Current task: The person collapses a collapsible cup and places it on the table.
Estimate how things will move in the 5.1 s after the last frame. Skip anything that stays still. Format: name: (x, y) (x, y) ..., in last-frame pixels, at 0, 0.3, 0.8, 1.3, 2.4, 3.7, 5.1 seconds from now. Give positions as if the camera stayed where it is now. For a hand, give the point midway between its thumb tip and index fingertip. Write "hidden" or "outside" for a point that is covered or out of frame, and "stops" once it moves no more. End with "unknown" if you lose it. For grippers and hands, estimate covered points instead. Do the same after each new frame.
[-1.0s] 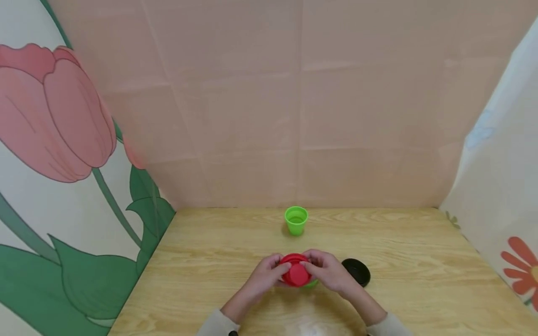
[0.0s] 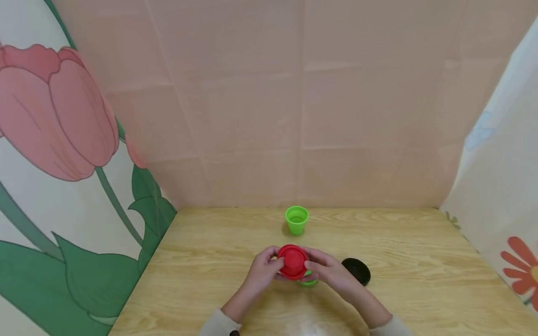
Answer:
red collapsible cup: (292, 262) (293, 261) (297, 259) (294, 257) (297, 271) (291, 273) (295, 279)

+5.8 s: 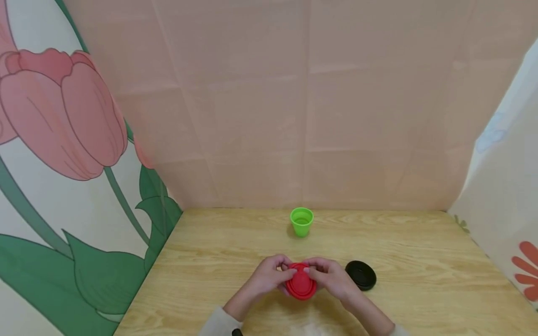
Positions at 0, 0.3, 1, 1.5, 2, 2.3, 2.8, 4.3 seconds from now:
red collapsible cup: (301, 281) (300, 278) (298, 276) (291, 268) (285, 265) (280, 265) (274, 266) (269, 269)
left hand: (307, 272) (306, 268) (299, 267) (293, 266) (285, 269) (279, 258) (275, 263) (266, 251)
right hand: (312, 267) (313, 264) (315, 265) (312, 264) (303, 262) (300, 259) (293, 259) (306, 240)

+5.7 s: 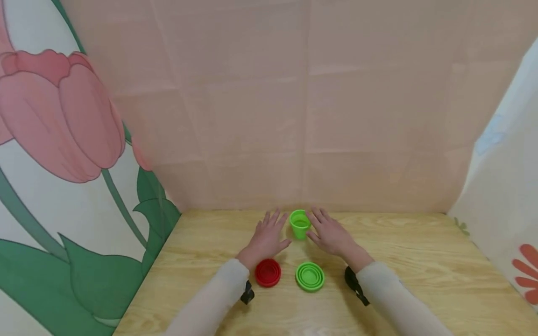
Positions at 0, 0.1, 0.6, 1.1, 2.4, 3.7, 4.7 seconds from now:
green collapsible cup: (300, 224) (300, 224) (300, 224) (295, 226) (297, 251) (296, 253) (293, 246)
left hand: (299, 228) (301, 227) (304, 226) (300, 225) (302, 242) (301, 244) (296, 243)
right hand: (317, 223) (316, 223) (315, 227) (311, 225) (311, 244) stops

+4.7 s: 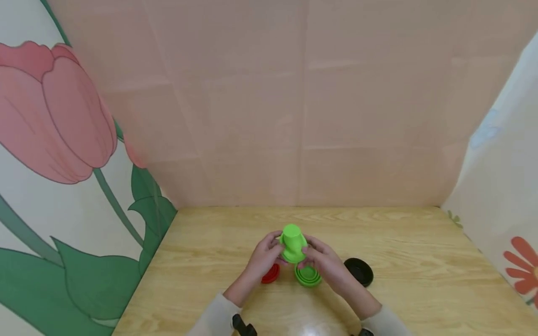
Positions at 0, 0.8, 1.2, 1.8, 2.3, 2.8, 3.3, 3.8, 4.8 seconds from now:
green collapsible cup: (293, 244) (295, 243) (295, 248) (296, 262) (299, 269) (298, 264) (295, 255) stops
left hand: (295, 240) (299, 241) (299, 247) (300, 256) (305, 260) (304, 254) (299, 250) (302, 250) (303, 249)
right hand: (310, 242) (312, 242) (312, 247) (311, 254) (311, 262) (310, 254) (311, 252) stops

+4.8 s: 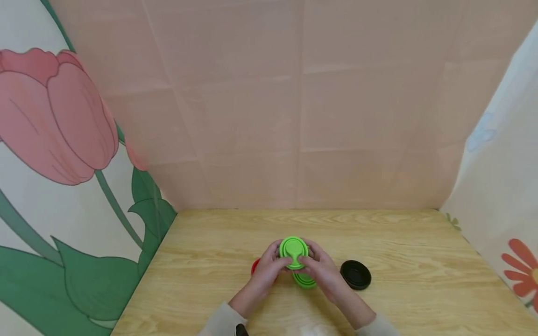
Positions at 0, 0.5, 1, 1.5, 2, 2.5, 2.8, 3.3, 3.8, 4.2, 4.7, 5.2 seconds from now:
green collapsible cup: (293, 253) (293, 253) (294, 256) (295, 256) (295, 255) (299, 264) (297, 256) (296, 251) (299, 265) (300, 266) (298, 275) (297, 266)
left hand: (301, 250) (300, 251) (300, 253) (301, 254) (302, 253) (300, 254) (297, 251) (298, 252) (300, 254) (302, 257) (303, 265) (301, 258)
right hand: (308, 249) (307, 251) (307, 253) (308, 254) (308, 252) (314, 254) (320, 249) (316, 250) (315, 251) (313, 256) (310, 262) (314, 257)

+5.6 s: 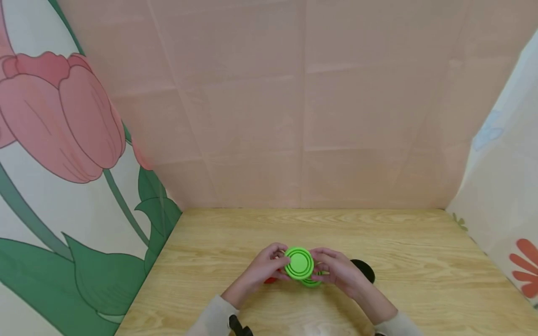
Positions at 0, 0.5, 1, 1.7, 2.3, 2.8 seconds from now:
green collapsible cup: (298, 263) (297, 258) (302, 256) (309, 259) (306, 253) hidden

